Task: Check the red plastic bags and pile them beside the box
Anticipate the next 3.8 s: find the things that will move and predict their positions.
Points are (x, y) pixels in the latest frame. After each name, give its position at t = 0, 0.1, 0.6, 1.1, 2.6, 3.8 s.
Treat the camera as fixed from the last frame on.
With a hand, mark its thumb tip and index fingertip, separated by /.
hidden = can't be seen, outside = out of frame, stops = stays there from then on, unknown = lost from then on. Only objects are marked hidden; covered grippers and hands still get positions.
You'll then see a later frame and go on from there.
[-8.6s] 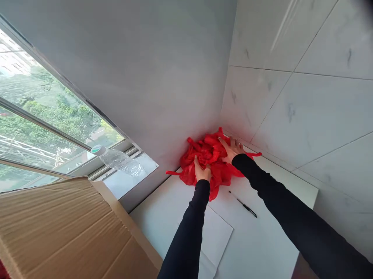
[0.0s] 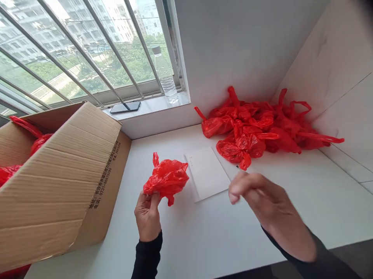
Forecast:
small red plastic bag: (167, 178) (166, 188) (169, 206) (171, 229) (175, 245) (155, 272)
left hand: (158, 190)/(156, 185) (156, 199)/(152, 193) (164, 220)/(166, 214) (141, 245)/(137, 228) outside/(129, 278) outside
right hand: (227, 190)/(217, 189) (216, 188)/(209, 183) (189, 202)/(182, 193) (198, 217)/(198, 213) (213, 229)/(213, 220) (215, 254)/(198, 238)

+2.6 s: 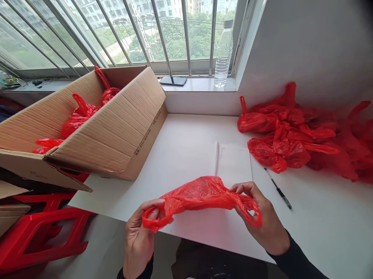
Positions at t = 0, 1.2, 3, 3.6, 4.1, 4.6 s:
small red plastic bag: (199, 196) (184, 205) (229, 214) (226, 219) (218, 208) (222, 221)
left hand: (155, 210)/(160, 203) (141, 207)/(150, 201) (214, 196)/(224, 208) (228, 200)/(232, 213) (214, 190)/(220, 195) (212, 205)/(224, 199)
right hand: (235, 199)/(237, 193) (237, 214)/(225, 197) (243, 199)/(245, 197) (231, 209)/(226, 196) (230, 212)/(235, 217) (219, 193)/(209, 193)

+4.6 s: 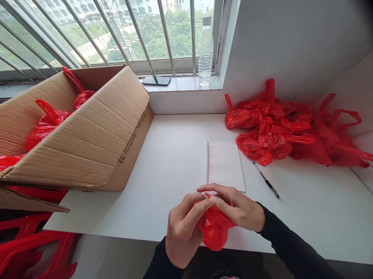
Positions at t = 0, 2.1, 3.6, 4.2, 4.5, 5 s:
small red plastic bag: (215, 227) (159, 120) stops
small red plastic bag: (254, 147) (254, 147) (231, 194) (214, 208) (220, 206) (218, 208)
left hand: (204, 211)/(215, 203) (173, 128)/(168, 122) (221, 199)/(224, 189) (205, 210)/(214, 197) (208, 209)/(209, 190) (209, 209)/(212, 199)
right hand: (211, 197)/(201, 198) (242, 181)/(238, 174) (251, 202)/(244, 186) (232, 206)/(230, 201) (241, 206)/(239, 198) (236, 207)/(234, 203)

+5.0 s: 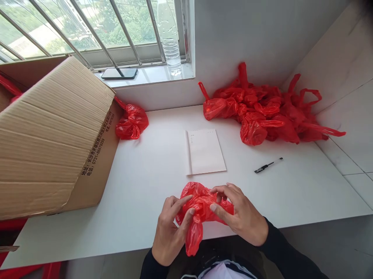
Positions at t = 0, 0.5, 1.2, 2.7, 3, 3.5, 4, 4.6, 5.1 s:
small red plastic bag: (199, 208) (201, 212) (210, 219) (204, 220) (204, 214) (205, 232) (227, 254) (209, 262) (198, 243)
left hand: (190, 211)/(192, 199) (188, 214)/(184, 197) (165, 227)/(167, 226) (190, 238)/(181, 210) (182, 237)/(179, 212) (166, 241)/(162, 226) (162, 230)/(170, 229) (200, 204)/(200, 218) (200, 213)/(194, 217)
right hand: (215, 203)/(214, 199) (218, 212)/(215, 193) unknown

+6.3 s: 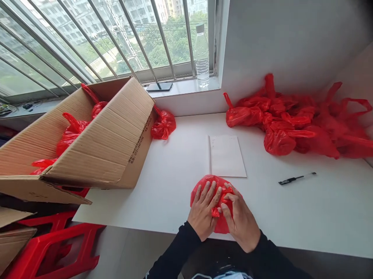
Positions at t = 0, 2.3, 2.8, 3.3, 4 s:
small red plastic bag: (213, 201) (170, 121) (177, 118) stops
small red plastic bag: (241, 116) (241, 116) (241, 116) (236, 117) (224, 196)
left hand: (220, 207)/(222, 188) (175, 126)/(169, 119) (222, 121)/(219, 117) (233, 127)/(232, 118) (205, 195)/(203, 183)

